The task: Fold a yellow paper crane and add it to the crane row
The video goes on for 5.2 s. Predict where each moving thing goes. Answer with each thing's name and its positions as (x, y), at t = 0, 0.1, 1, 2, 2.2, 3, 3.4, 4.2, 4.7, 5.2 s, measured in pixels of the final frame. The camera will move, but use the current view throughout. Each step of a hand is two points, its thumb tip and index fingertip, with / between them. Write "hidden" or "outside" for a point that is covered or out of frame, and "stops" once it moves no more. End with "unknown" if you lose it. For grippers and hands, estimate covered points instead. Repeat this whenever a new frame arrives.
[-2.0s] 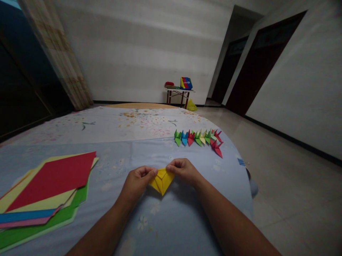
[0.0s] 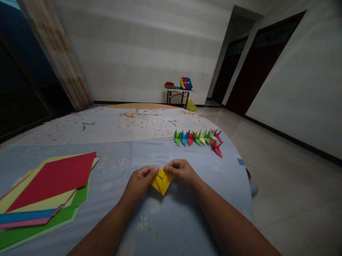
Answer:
yellow folded origami paper: (162, 181) (162, 182) (163, 178) (161, 178) (159, 178) (157, 177) (158, 175) (161, 173) (163, 173) (163, 178)
left hand: (162, 170)/(163, 172) (161, 169)/(163, 172) (163, 175)/(162, 168) (159, 169)/(159, 167) (157, 168)/(157, 168) (155, 166)/(156, 167) (155, 165)/(156, 167) (157, 165)/(159, 161) (163, 176)/(160, 160) (162, 171)/(158, 168)
right hand: (164, 169)/(165, 171) (164, 170)/(165, 172) (165, 165)/(164, 169) (164, 166)/(164, 170) (163, 171)/(162, 170) (165, 183)/(162, 175) (166, 177)/(162, 175) (168, 166)/(168, 168) (171, 159)/(171, 163) (168, 162)/(167, 165)

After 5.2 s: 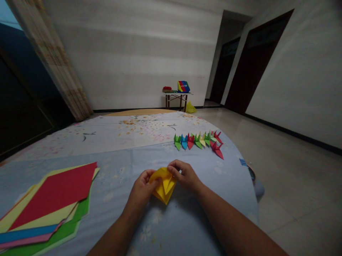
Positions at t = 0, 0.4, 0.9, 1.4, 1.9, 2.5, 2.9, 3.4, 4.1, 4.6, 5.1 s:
yellow folded origami paper: (164, 185) (161, 186) (163, 192) (159, 195) (158, 194) (161, 183) (159, 188) (158, 186) (161, 185) (162, 186) (163, 190)
left hand: (163, 178)/(159, 174) (160, 177)/(159, 177) (163, 177)/(162, 179) (157, 171)/(157, 183) (158, 173)/(159, 182) (162, 177)/(156, 170) (162, 179)/(158, 175) (160, 178)/(158, 176) (167, 180)/(161, 175) (166, 187)/(162, 175) (168, 193)/(166, 180)
right hand: (168, 168)/(167, 171) (164, 179)/(167, 177) (165, 181)/(164, 182) (164, 184)/(160, 184) (164, 184)/(160, 185) (167, 176)/(164, 178) (163, 176)/(161, 179) (165, 175)/(162, 173) (163, 173)/(167, 176) (164, 176)/(166, 176) (165, 179)/(163, 175)

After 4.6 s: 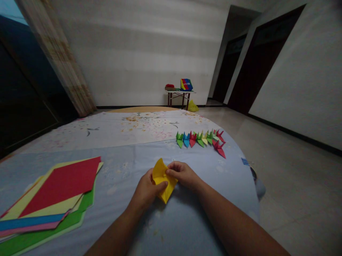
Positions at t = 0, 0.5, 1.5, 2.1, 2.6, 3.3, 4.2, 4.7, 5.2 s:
yellow folded origami paper: (164, 181) (165, 185) (167, 189) (168, 189) (167, 188) (168, 190) stops
left hand: (168, 182)/(164, 171) (170, 188)/(168, 176) (171, 195)/(172, 181) (172, 188)/(171, 179) (170, 186)/(168, 181) (173, 190)/(171, 180) (172, 191)/(171, 183) stops

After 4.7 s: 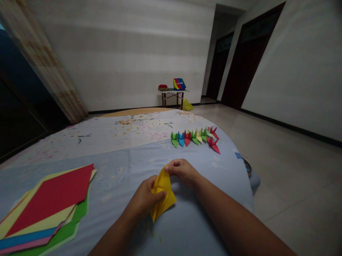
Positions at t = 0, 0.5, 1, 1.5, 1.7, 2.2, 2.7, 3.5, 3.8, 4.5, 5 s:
yellow folded origami paper: (164, 193) (163, 193) (160, 191) (160, 189) (159, 188) (156, 184) (159, 176) (159, 182) (159, 183) (159, 186) (158, 189)
left hand: (167, 193)/(167, 186) (168, 194)/(167, 186) (166, 190)/(164, 180) (166, 188)/(163, 179) (165, 186)/(163, 177) (162, 181)/(158, 174) (153, 171)/(157, 168) (159, 177)/(160, 175) (159, 178)/(160, 176) (160, 181)/(162, 177) (162, 185)/(166, 178)
right hand: (166, 170)/(166, 171) (165, 168)/(166, 170) (164, 174)/(165, 170) (162, 171)/(164, 170) (160, 177)/(166, 176) (160, 179)/(163, 180) (163, 170)/(167, 171) (161, 173)/(165, 173) (160, 176)/(163, 174) (159, 182)/(159, 177) (158, 187)/(158, 177)

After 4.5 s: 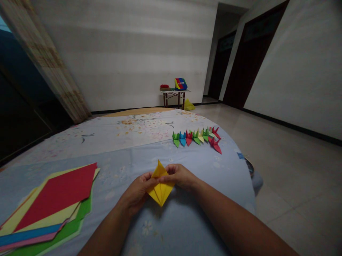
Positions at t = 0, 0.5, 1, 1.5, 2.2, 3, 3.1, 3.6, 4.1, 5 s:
yellow folded origami paper: (160, 185) (160, 188) (162, 186) (160, 189) (161, 188) (165, 179) stops
left hand: (162, 180)/(164, 176) (164, 184)/(168, 178) (163, 176)/(162, 173) (155, 171)/(155, 170) (156, 172)/(154, 169) (166, 194)/(168, 184) stops
right hand: (160, 182)/(160, 177) (160, 186)/(160, 176) (160, 185)/(161, 175) (159, 189)/(159, 178) (164, 186)/(160, 176) (169, 176)/(167, 162) (171, 173)/(166, 166) (170, 168)/(166, 167) (161, 170)/(164, 171) (166, 163)/(164, 162)

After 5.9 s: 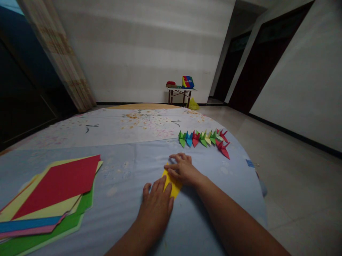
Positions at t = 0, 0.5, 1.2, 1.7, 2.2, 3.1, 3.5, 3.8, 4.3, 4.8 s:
left hand: (171, 197)/(172, 186) (171, 197)/(172, 186) (171, 196)/(173, 184) (171, 197)/(173, 185) (171, 197)/(173, 185) (166, 191)/(171, 181) (168, 193)/(171, 183) (166, 189)/(170, 182) (166, 193)/(171, 183) (166, 194)/(171, 182)
right hand: (169, 171)/(164, 168) (173, 165)/(170, 164) (170, 171)/(167, 166) (169, 169)/(166, 165) (168, 167)/(169, 156) (170, 185)/(171, 166) (171, 191)/(172, 166) (173, 186)/(174, 166) (171, 196)/(173, 169) (172, 192)/(173, 169)

